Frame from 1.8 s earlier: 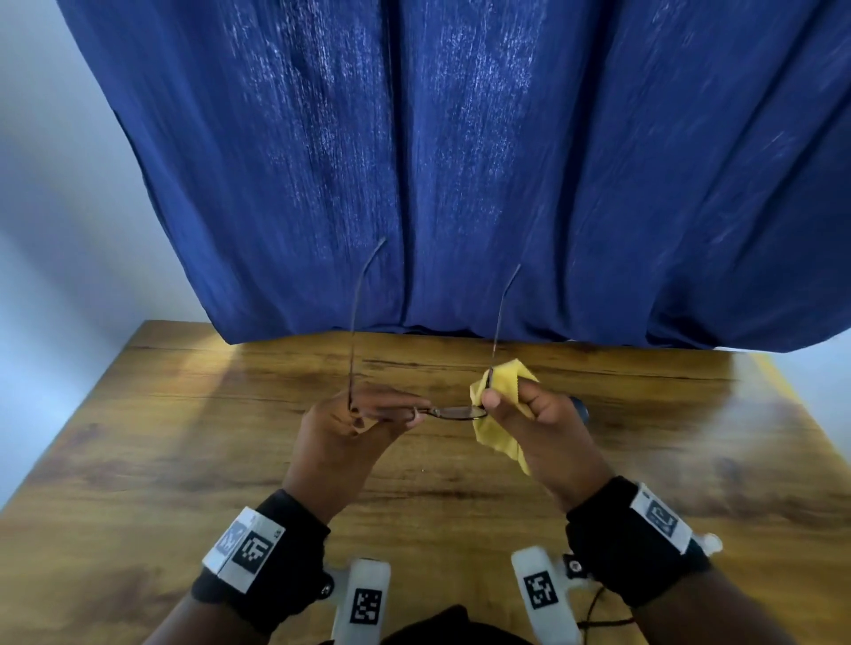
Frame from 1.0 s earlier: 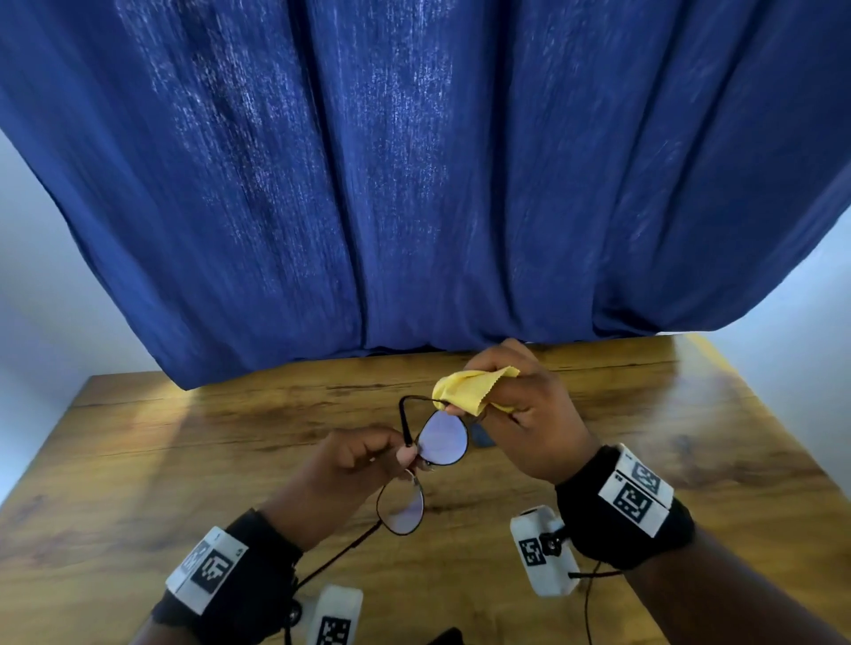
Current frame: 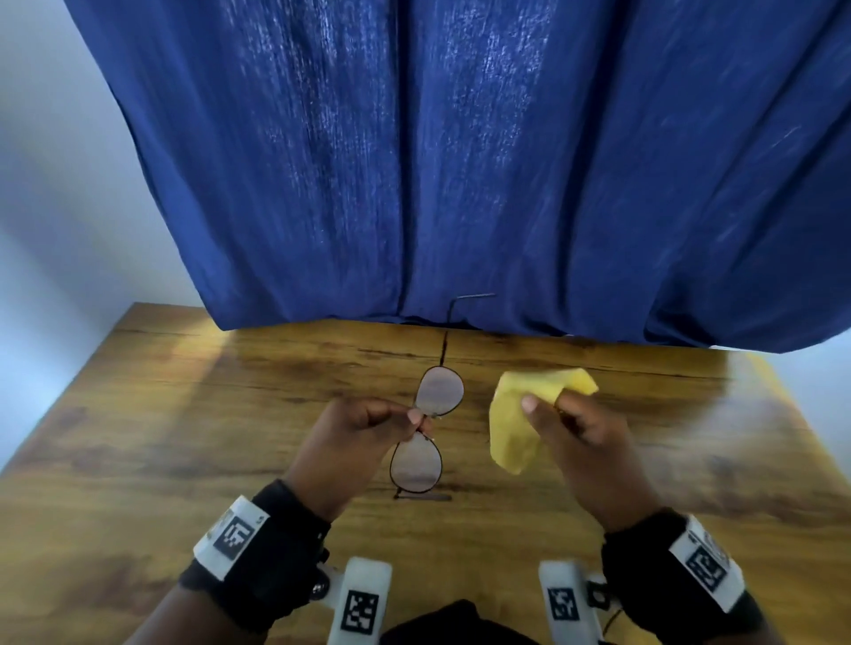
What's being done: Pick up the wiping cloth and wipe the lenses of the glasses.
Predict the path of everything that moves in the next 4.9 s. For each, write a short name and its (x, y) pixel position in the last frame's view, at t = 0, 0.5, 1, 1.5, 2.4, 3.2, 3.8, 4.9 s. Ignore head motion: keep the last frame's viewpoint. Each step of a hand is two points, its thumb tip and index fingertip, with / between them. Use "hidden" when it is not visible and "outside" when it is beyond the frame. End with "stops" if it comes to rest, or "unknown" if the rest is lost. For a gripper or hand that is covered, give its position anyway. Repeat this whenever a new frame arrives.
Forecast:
thin-framed eyeglasses: (428, 426) (412, 434) (448, 443) (475, 438) (430, 452) (451, 450) (447, 456) (452, 438)
yellow wiping cloth: (524, 412) (467, 421) (496, 429) (522, 421) (477, 424) (493, 424) (478, 427) (477, 425)
left hand: (414, 411)/(431, 430) (403, 418)/(418, 433) (437, 426)/(455, 443) (463, 422)/(482, 437) (425, 432)/(441, 449) (445, 431)/(458, 449) (445, 434)/(456, 452) (455, 418)/(462, 425)
right hand: (525, 407)/(549, 442) (472, 446)/(479, 421) (505, 448)/(507, 422) (531, 437)/(535, 439) (467, 421)/(490, 408) (489, 406)/(489, 409) (478, 420)/(471, 418) (483, 416)/(475, 412)

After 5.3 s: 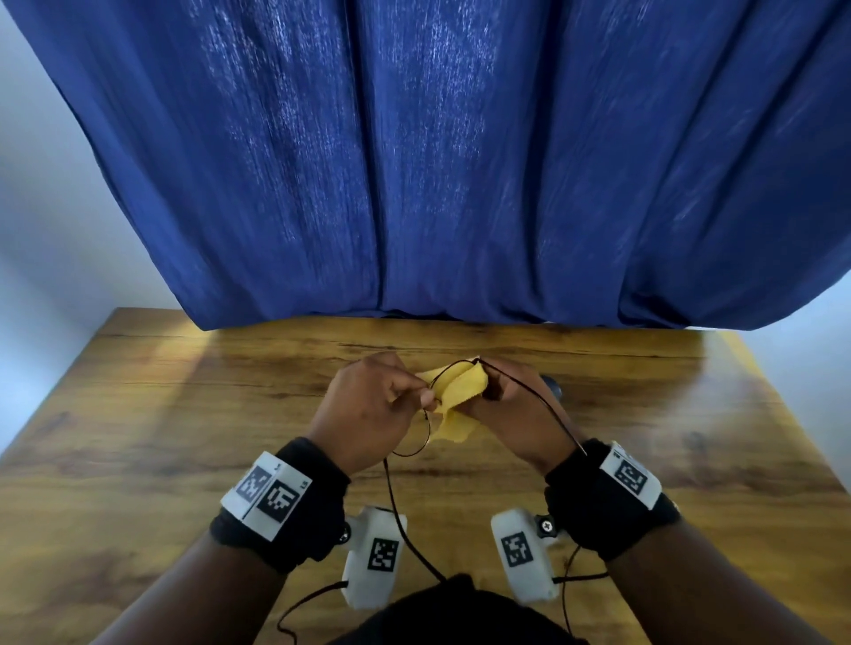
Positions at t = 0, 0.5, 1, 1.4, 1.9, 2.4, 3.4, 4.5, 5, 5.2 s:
thin-framed eyeglasses: (431, 410) (416, 415) (414, 387) (439, 385) (397, 377) (382, 407) (411, 402) (367, 425) (397, 432) (416, 424)
yellow wiping cloth: (456, 395) (441, 400) (439, 387) (462, 386) (455, 400) (398, 402) (436, 404) (401, 426) (421, 427) (447, 427)
left hand: (431, 390)/(438, 399) (419, 394)/(424, 408) (405, 380)/(415, 393) (436, 376)/(447, 385) (384, 369)/(400, 375) (370, 394)/(387, 394) (412, 388)/(427, 401) (366, 411)/(377, 427) (391, 416)/(407, 433) (411, 413)/(424, 431)
right hand: (448, 397)/(446, 385) (428, 385)/(441, 382) (453, 367)/(446, 370) (478, 371)/(464, 355) (465, 378)/(453, 362) (404, 398)/(393, 387) (433, 398)/(432, 387) (418, 431)/(389, 412) (427, 429)/(405, 405) (447, 426)/(432, 407)

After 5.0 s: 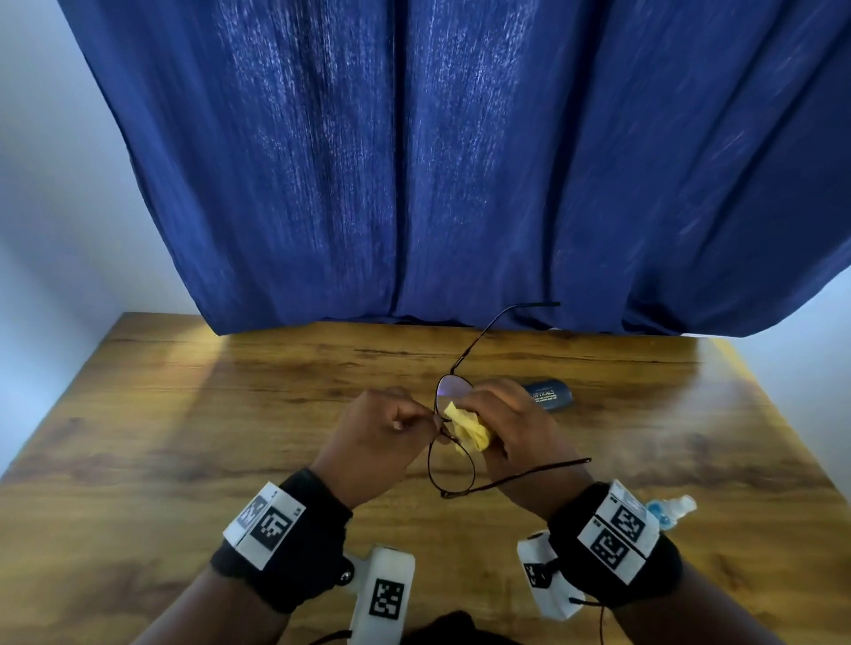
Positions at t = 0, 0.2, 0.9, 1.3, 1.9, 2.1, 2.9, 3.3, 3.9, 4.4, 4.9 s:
thin-framed eyeglasses: (444, 431) (463, 422) (470, 407) (426, 415) (410, 410) (431, 411) (439, 420) (405, 396) (421, 371) (461, 374) (461, 369)
yellow wiping cloth: (467, 426) (491, 425) (525, 366) (440, 389) (421, 358) (428, 363) (439, 374) (443, 351) (457, 381) (487, 401) (479, 405)
left hand: (437, 416)/(455, 431) (456, 412)/(471, 429) (456, 399)/(463, 419) (417, 403)/(431, 416) (401, 401)/(412, 415) (418, 401)/(418, 420) (432, 403)/(443, 415) (394, 386)/(409, 392) (402, 363)/(421, 373) (451, 377)/(461, 386) (455, 380)/(459, 376)
right hand: (471, 427)/(451, 404) (492, 425)/(476, 406) (524, 369)/(517, 356) (454, 399)/(450, 397) (430, 378)/(422, 374) (441, 378)/(426, 371) (469, 399)/(444, 389) (454, 391)/(442, 382) (463, 399)/(468, 412) (504, 403)/(501, 422) (471, 419)/(479, 387)

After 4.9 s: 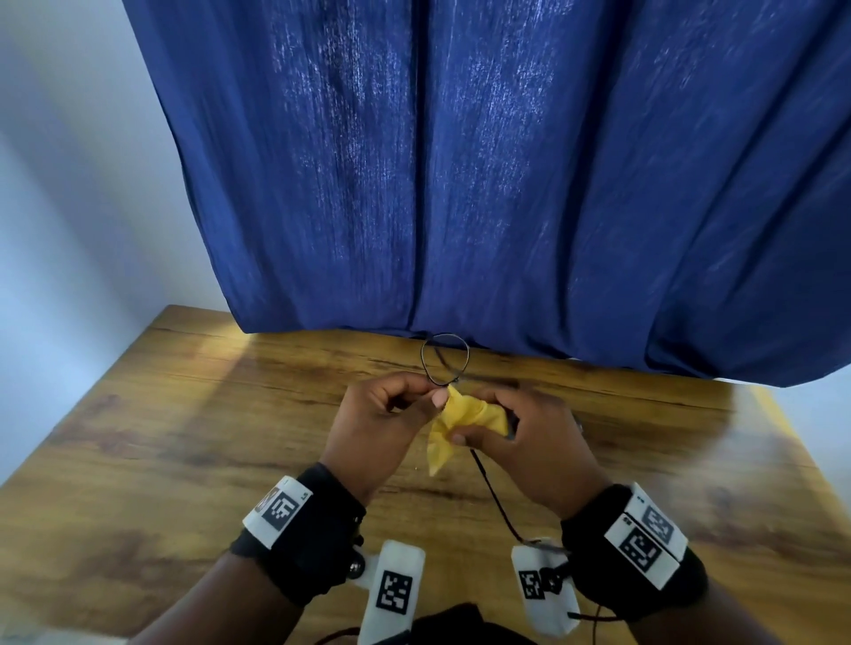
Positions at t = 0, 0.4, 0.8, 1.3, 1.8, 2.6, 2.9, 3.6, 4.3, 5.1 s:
thin-framed eyeglasses: (448, 384) (411, 382) (424, 384) (474, 392) (466, 395) (443, 398) (467, 398) (477, 407) (418, 393) (464, 381)
yellow wiping cloth: (461, 422) (419, 419) (413, 420) (459, 434) (468, 439) (432, 443) (466, 429) (483, 434) (425, 415) (491, 451)
left hand: (441, 394)/(446, 392) (403, 391)/(408, 389) (409, 386)/(418, 386) (456, 390)/(467, 399) (454, 397)/(463, 407) (434, 398)/(433, 415) (461, 395)/(457, 410) (465, 407)/(458, 427) (417, 391)/(407, 414) (457, 374)/(455, 397)
right hand: (451, 434)/(464, 404) (396, 440)/(418, 417) (420, 406)/(417, 420) (456, 411)/(468, 436) (460, 406)/(459, 425) (429, 419)/(434, 432) (466, 426)/(464, 426) (468, 429)/(490, 443) (420, 410)/(415, 398) (465, 436)/(484, 443)

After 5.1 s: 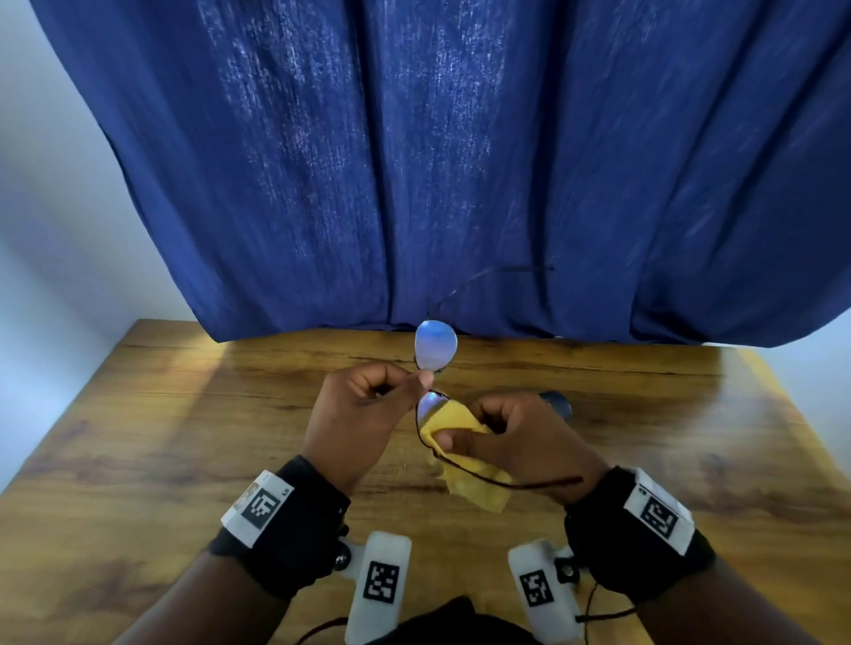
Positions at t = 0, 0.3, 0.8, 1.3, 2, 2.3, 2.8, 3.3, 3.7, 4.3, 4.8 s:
thin-framed eyeglasses: (433, 380) (443, 379) (405, 374) (427, 365) (458, 366) (453, 372) (402, 368) (434, 365) (487, 373) (453, 370) (421, 404)
yellow wiping cloth: (467, 452) (480, 439) (432, 432) (438, 421) (468, 414) (465, 441) (417, 441) (435, 432) (478, 429) (459, 436) (444, 350)
left hand: (425, 374)/(425, 399) (438, 373)/(439, 397) (398, 371)/(398, 401) (421, 366)/(419, 389) (456, 374)/(451, 397) (451, 380)/(445, 402) (398, 375)/(397, 397) (424, 369)/(422, 393) (473, 377)/(467, 395) (444, 374)/(444, 393) (413, 389)/(412, 415)
right hand: (438, 440)/(460, 443) (460, 401)/(469, 424) (409, 401)/(418, 409) (437, 406)/(433, 373) (467, 408)/(460, 378) (454, 399)/(448, 385) (404, 388)/(394, 375) (409, 404)/(409, 374) (453, 422)/(456, 375) (455, 407)/(457, 372) (457, 365)/(436, 326)

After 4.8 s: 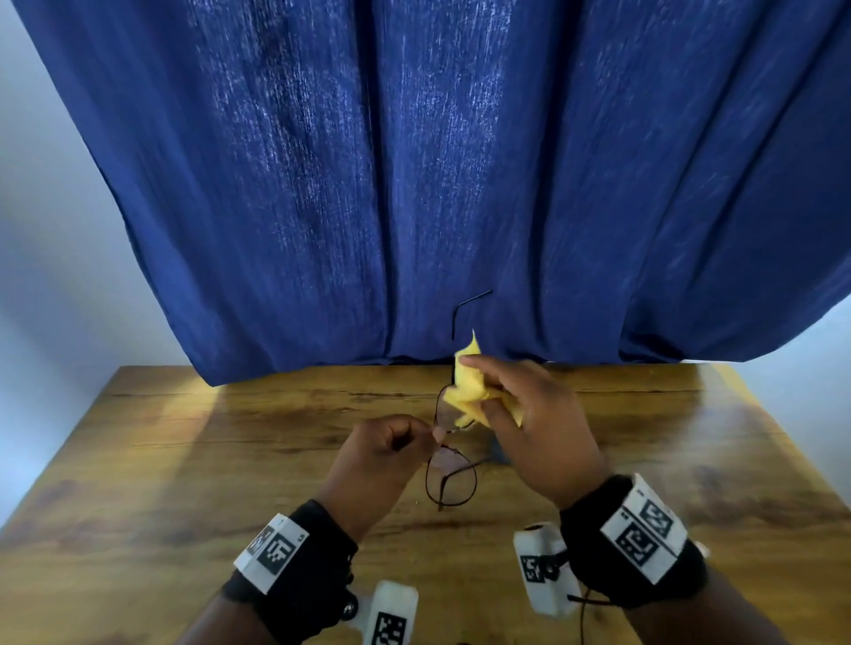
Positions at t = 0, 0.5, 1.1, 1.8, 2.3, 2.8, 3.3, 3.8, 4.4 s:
thin-framed eyeglasses: (449, 440) (464, 453) (484, 449) (453, 453) (454, 421) (469, 443) (471, 446) (480, 456) (403, 411)
yellow wiping cloth: (471, 386) (488, 433) (510, 411) (468, 422) (524, 417) (510, 424) (509, 392) (450, 405) (480, 413)
left hand: (441, 426)/(441, 451) (452, 441)/(454, 456) (478, 438)/(475, 451) (446, 441)/(439, 451) (445, 428)/(442, 430) (464, 437)/(456, 452) (460, 444)/(458, 461) (463, 456)/(476, 459) (389, 408)/(395, 417)
right hand: (484, 399)/(463, 363) (484, 416)/(487, 405) (510, 414)/(502, 406) (456, 427)/(477, 400) (524, 401)/(530, 382) (501, 435)/(494, 423) (503, 388)/(502, 380) (460, 429)/(457, 418) (482, 397)/(480, 384)

